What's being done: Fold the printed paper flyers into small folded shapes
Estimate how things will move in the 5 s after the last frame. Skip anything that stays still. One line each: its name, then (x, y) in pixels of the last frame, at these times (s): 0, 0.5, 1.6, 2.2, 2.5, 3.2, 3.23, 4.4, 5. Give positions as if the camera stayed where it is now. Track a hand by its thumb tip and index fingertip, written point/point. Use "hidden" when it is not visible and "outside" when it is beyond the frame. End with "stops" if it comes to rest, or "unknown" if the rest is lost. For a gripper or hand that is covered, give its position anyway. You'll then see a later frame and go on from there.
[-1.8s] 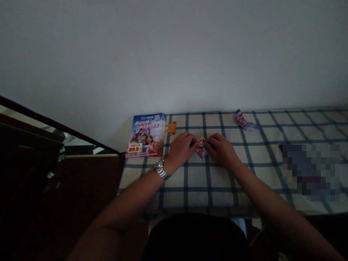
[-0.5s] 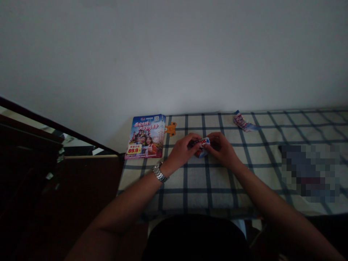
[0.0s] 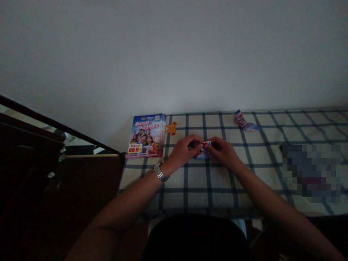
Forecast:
left hand: (203, 146)/(203, 144) (203, 146)/(202, 145) (202, 141)/(200, 143) (201, 140)/(197, 144) (203, 142)/(201, 141) (203, 143)/(199, 144) (203, 143)/(199, 144) (199, 138)/(197, 141) (197, 139)/(196, 142)
right hand: (205, 146)/(206, 146) (205, 145)/(205, 148) (210, 141)/(210, 144) (210, 142)/(209, 144) (210, 141)/(209, 144) (209, 143)/(209, 146) (209, 143)/(209, 146) (211, 140)/(211, 143) (209, 142)/(209, 144)

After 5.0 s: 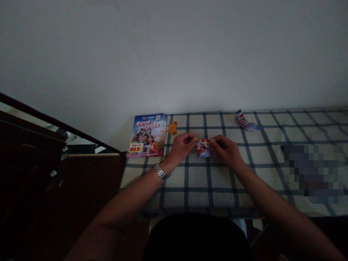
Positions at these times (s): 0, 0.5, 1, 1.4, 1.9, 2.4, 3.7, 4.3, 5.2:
left hand: (198, 139)/(197, 142) (204, 145)/(205, 144) (202, 142)/(200, 142) (205, 146)/(205, 141) (201, 143)/(201, 141) (201, 142)/(199, 140) (203, 142)/(199, 141) stops

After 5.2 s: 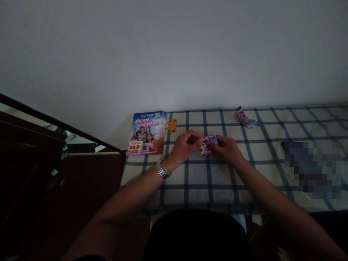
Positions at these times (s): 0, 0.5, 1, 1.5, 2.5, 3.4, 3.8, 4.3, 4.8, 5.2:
small folded paper flyer: (207, 144) (207, 144) (208, 143) (207, 137) (204, 142) (199, 140) stops
right hand: (207, 143)/(207, 145) (207, 143)/(208, 145) (207, 144)/(210, 147) (207, 142)/(209, 140) (205, 146)/(206, 145) (207, 144)/(207, 145) (209, 142)/(209, 148) (211, 140)/(210, 141) (213, 139)/(212, 142) (208, 143)/(209, 143)

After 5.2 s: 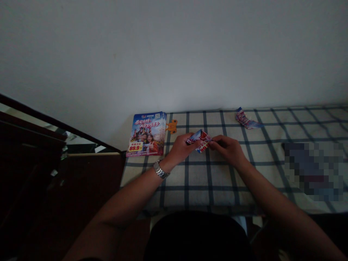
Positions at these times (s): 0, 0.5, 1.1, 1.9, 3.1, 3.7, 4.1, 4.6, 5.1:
left hand: (204, 141)/(199, 144) (204, 142)/(198, 144) (205, 143)/(199, 147) (197, 141)/(200, 140) (200, 152)/(203, 146) (200, 149)/(201, 146) (201, 150)/(199, 150) (200, 146)/(198, 145) (201, 145)/(197, 144)
right hand: (209, 144)/(209, 144) (208, 145)/(207, 143) (207, 145)/(206, 145) (211, 143)/(209, 140) (207, 153)/(204, 149) (208, 150)/(204, 149) (209, 149)/(206, 149) (208, 145)/(207, 144) (206, 144)/(206, 144)

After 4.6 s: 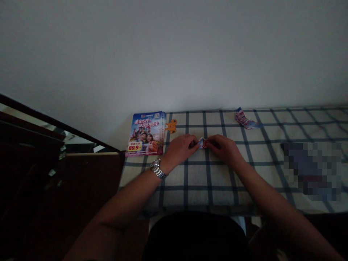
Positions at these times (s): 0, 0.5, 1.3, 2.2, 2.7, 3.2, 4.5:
left hand: (199, 146)/(197, 145) (200, 145)/(196, 144) (201, 146)/(200, 142) (203, 146)/(205, 138) (203, 145)/(205, 139) (204, 144)/(206, 141) (203, 140)/(200, 137)
right hand: (207, 145)/(206, 144) (205, 144)/(205, 144) (205, 145)/(201, 136) (207, 144)/(209, 137) (207, 144)/(208, 138) (207, 143)/(209, 140) (212, 138)/(212, 140)

